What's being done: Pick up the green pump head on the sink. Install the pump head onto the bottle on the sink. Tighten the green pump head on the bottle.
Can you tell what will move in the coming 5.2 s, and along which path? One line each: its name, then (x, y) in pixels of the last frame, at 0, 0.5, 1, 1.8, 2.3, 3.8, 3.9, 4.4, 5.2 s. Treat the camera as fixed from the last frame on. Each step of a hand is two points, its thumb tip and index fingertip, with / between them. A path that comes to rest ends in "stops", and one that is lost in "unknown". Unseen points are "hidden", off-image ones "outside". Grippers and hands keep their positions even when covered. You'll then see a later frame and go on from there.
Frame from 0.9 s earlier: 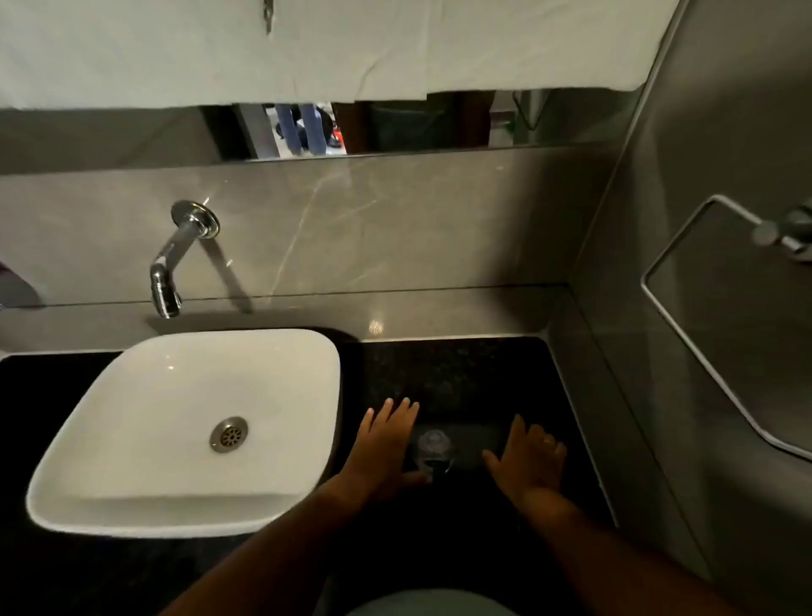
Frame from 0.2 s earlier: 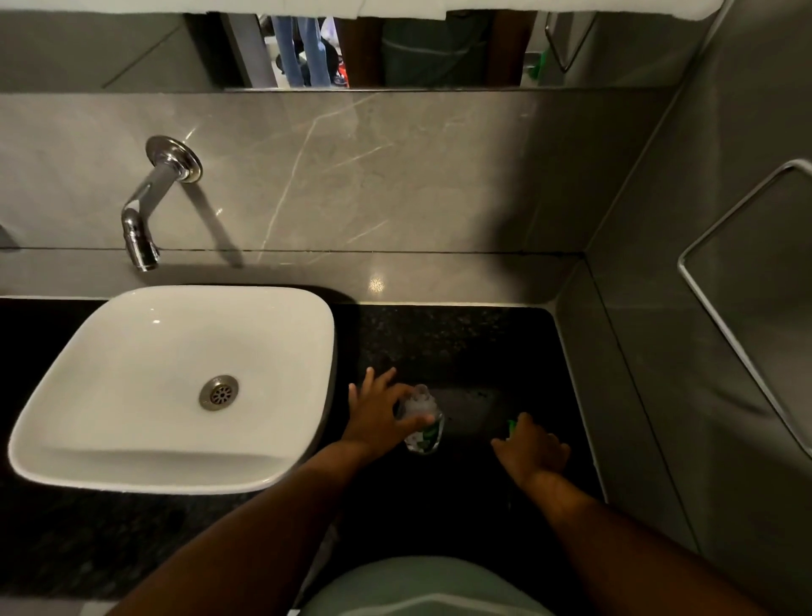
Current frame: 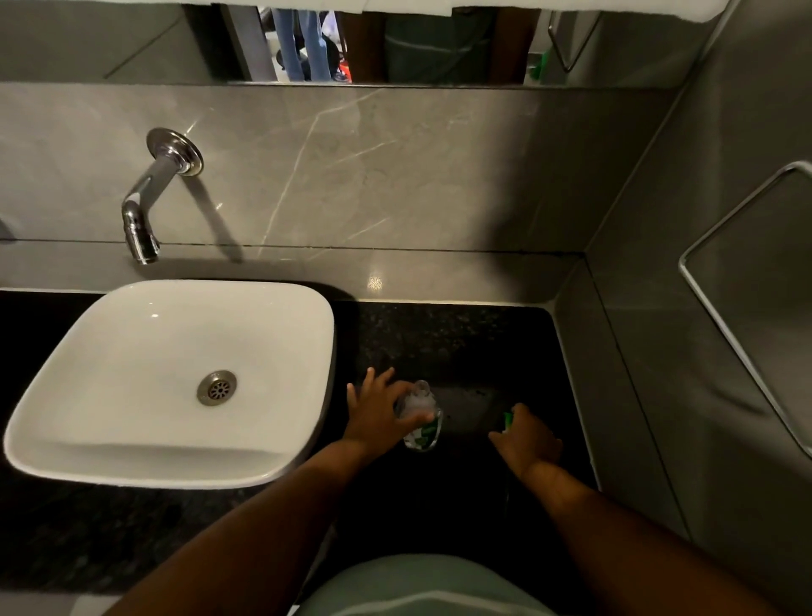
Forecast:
green pump head with tube: (509, 420) (459, 280) (433, 329) (426, 383) (432, 384) (437, 384) (431, 382) (430, 378) (425, 376)
right hand: (490, 433)/(513, 416) (445, 288)/(466, 251) (417, 341)/(436, 297) (423, 404)/(445, 352) (424, 400)/(447, 351) (415, 393)/(456, 353) (426, 395)/(457, 352) (415, 395)/(428, 367) (411, 392)/(439, 356)

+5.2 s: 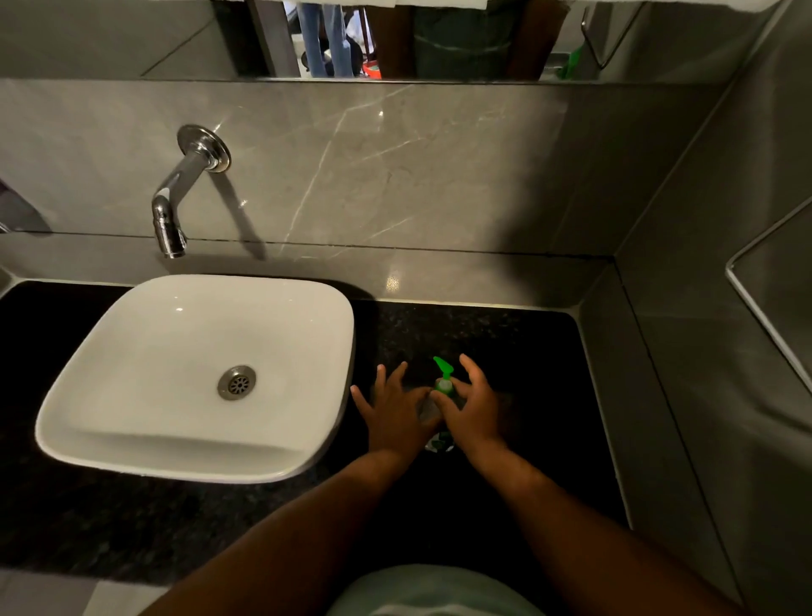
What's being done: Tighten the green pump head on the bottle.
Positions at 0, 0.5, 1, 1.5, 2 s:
green pump head with tube: (444, 378) (450, 389) (442, 390) (444, 398) (447, 399)
right hand: (429, 394)/(459, 359) (432, 405)/(452, 368) (439, 394)/(442, 375) (455, 390)/(437, 400) (456, 392)/(437, 399)

